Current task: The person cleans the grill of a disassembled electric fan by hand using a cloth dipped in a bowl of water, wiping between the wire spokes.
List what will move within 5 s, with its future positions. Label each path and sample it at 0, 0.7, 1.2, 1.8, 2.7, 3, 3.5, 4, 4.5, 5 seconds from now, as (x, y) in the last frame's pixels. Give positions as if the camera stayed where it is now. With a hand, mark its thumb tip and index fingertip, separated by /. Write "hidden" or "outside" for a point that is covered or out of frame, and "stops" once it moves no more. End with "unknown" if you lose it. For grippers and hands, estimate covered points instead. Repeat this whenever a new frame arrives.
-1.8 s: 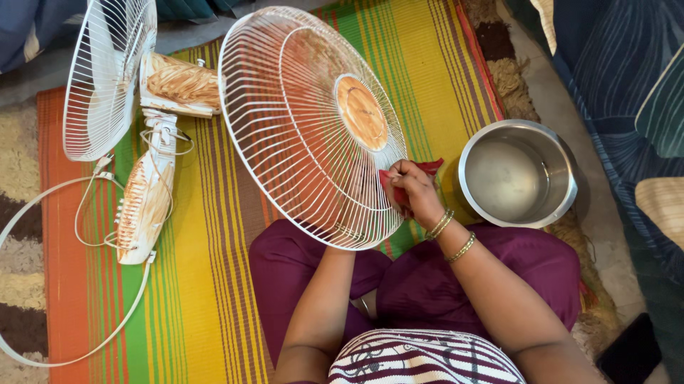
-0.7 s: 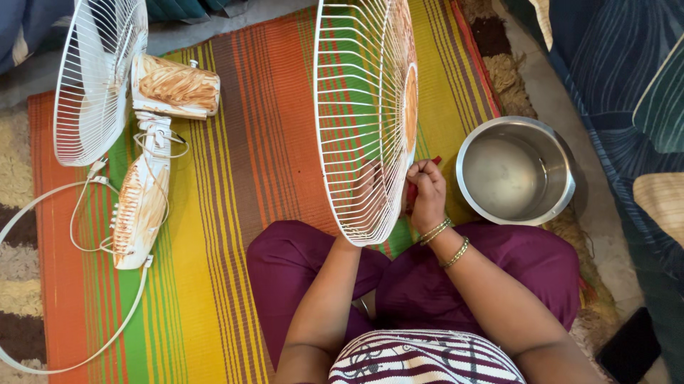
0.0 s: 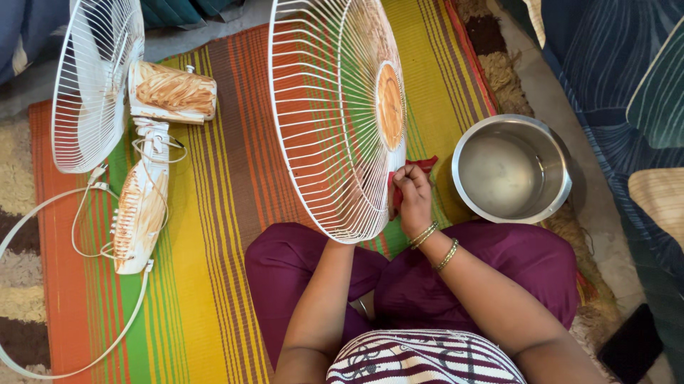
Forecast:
white wire front fan grill: (338, 117) (362, 125) (351, 127) (344, 127) (342, 127) (344, 125) (342, 115) (323, 116) (327, 118) (331, 118)
left hand: (378, 180)/(376, 167) (385, 187)/(382, 171) (372, 187)/(370, 171) (363, 189)/(361, 172) (361, 189)/(358, 171) (361, 187)/(359, 167) (297, 206)/(317, 179) (290, 206)/(287, 170) (297, 208)/(297, 175) (301, 208)/(305, 176)
right hand: (401, 176)/(398, 179) (409, 172)/(407, 173) (401, 173)/(402, 173) (398, 170)/(397, 171) (394, 173)/(394, 173) (396, 170)/(397, 169) (402, 162)/(402, 164) (411, 162)/(410, 161) (399, 159)/(398, 154) (390, 165)/(388, 155)

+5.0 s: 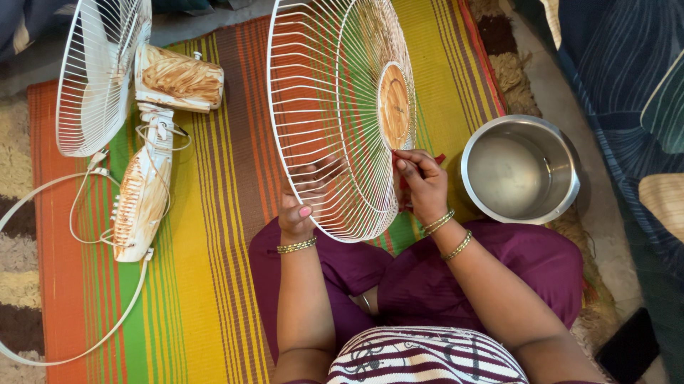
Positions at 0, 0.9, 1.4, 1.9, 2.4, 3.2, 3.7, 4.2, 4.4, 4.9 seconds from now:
white wire front fan grill: (342, 115) (339, 114) (343, 110) (352, 108) (349, 106) (338, 102) (332, 101) (325, 101) (322, 100) (320, 105)
red patterned cloth: (407, 175) (425, 167) (425, 166) (425, 166) (431, 163) (429, 165) (427, 168) stops
left hand: (310, 205)/(314, 174) (307, 202)/(310, 165) (304, 191)/(308, 164) (316, 200)/(326, 171) (314, 193)/(321, 163) (352, 190)/(336, 145) (339, 178)/(319, 136) (332, 167)/(307, 129) (325, 166)/(308, 134) (321, 166)/(293, 131)
right hand: (400, 164)/(397, 154) (391, 176)/(390, 165) (386, 184)/(386, 175) (397, 169)/(398, 161) (395, 171)/(395, 164) (388, 177)/(388, 169) (384, 188)/(379, 181) (373, 195)/(371, 190) stops

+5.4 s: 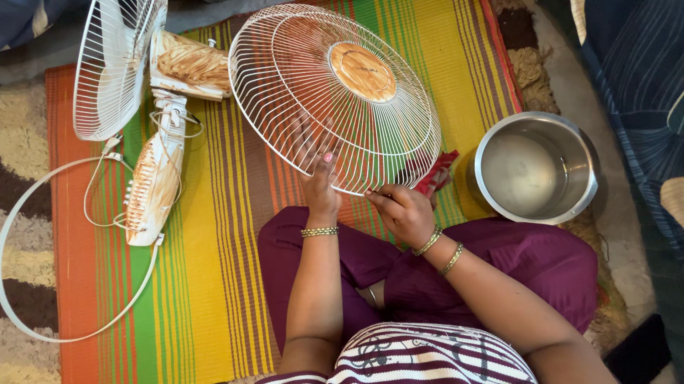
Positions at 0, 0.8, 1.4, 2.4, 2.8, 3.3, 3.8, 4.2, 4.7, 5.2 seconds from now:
white wire front fan grill: (336, 99) (338, 96) (320, 92) (343, 93) (343, 92) (340, 92) (338, 83) (335, 73) (330, 78) (328, 77)
red patterned cloth: (435, 174) (421, 189) (418, 188) (417, 183) (416, 185) (417, 183) (414, 184) (410, 186) (405, 187) (404, 187)
left hand: (330, 156)/(312, 134) (340, 160)/(312, 121) (338, 172)/(314, 132) (365, 173)/(349, 129) (366, 173)/(349, 129) (364, 172)/(346, 127) (362, 174)/(343, 132) (355, 176)/(336, 133) (360, 189)/(348, 142) (356, 185)/(344, 137)
right hand: (372, 201)/(368, 195) (423, 170)/(418, 167) (432, 149)/(441, 133) (428, 141)/(435, 142) (426, 145)/(431, 144) (426, 152)/(437, 154) (421, 151)/(432, 146) (420, 143)/(424, 147) (405, 160)/(418, 160) (401, 167)/(418, 157)

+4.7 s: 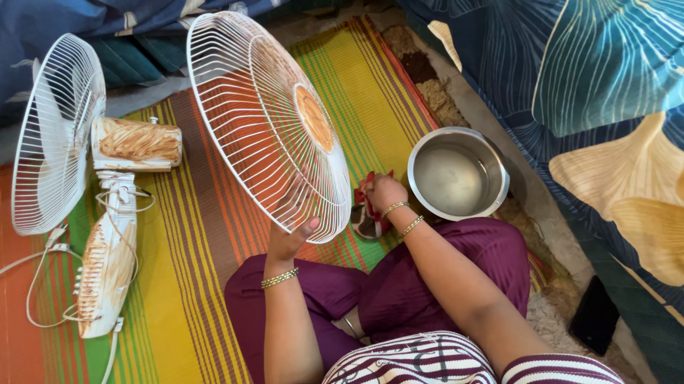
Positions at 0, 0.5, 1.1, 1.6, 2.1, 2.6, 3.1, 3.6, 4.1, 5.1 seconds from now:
white wire front fan grill: (270, 127) (268, 127) (267, 129) (266, 129) (267, 131) (272, 128) (272, 129) (281, 130) (290, 130) (283, 130)
red patterned cloth: (368, 211) (367, 211) (367, 215) (367, 213) (369, 214) (375, 200) (372, 199) (371, 202) (371, 204) (379, 189)
left hand: (318, 222)/(300, 181) (313, 219)/(295, 177) (313, 220)/(296, 176) (312, 219)/(294, 176) (313, 218)/(295, 174) (317, 215)/(300, 171) (319, 216)/(303, 170) (327, 219)/(312, 176) (334, 225)/(328, 182) (309, 225)/(303, 190)
right hand: (362, 186)/(374, 184) (360, 194)/(373, 181) (363, 202)/(376, 196) (366, 203)/(371, 199) (370, 195)/(376, 193) (383, 171)/(377, 174) (369, 168)/(365, 155) (357, 176)/(352, 159) (356, 177)/(352, 160) (344, 199)/(336, 183)

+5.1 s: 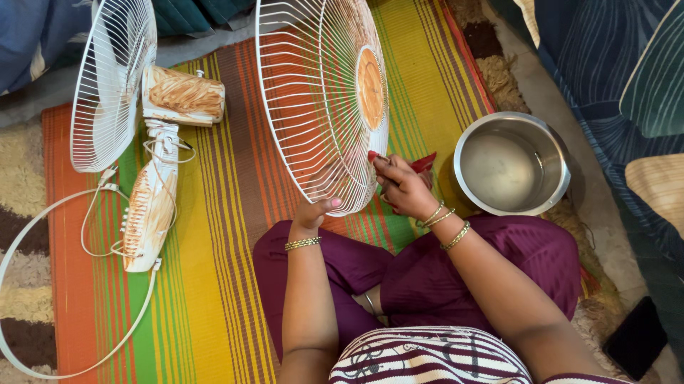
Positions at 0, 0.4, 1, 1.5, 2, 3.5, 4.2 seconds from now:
white wire front fan grill: (324, 101) (319, 102) (324, 102) (331, 104) (316, 105) (326, 109) (365, 102)
red patterned cloth: (415, 173) (413, 173) (415, 174) (404, 183) (410, 176) (402, 186) (414, 174)
left hand: (339, 201)/(336, 165) (332, 198)/(331, 165) (337, 199)/(331, 161) (346, 205)/(350, 165) (331, 196)/(325, 161) (330, 187)/(330, 159) (365, 192)/(366, 160)
right hand: (378, 179)/(371, 162) (373, 193)/(365, 173) (379, 184)/(372, 165) (382, 162)/(380, 142) (370, 192)/(363, 170) (360, 218)/(356, 196) (389, 179)/(391, 150)

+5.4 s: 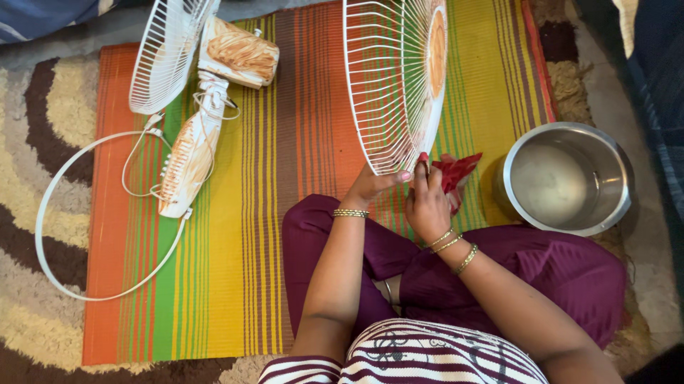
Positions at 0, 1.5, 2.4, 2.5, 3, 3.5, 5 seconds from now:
white wire front fan grill: (395, 77) (433, 69) (425, 70) (424, 71) (415, 70) (420, 71) (403, 70)
red patterned cloth: (451, 176) (434, 179) (458, 165) (463, 162) (450, 169) (462, 161) (446, 174)
left hand: (407, 176)/(411, 148) (389, 166)/(394, 149) (384, 163)/(389, 145) (385, 163)/(390, 145) (381, 163)/(387, 146) (386, 161)/(392, 144) (381, 155)/(386, 145)
right hand: (414, 189)/(423, 160) (433, 156)/(445, 122) (419, 173)/(428, 139) (427, 162)/(438, 126) (404, 188)/(412, 156) (419, 167)/(431, 132) (392, 197)/(402, 163)

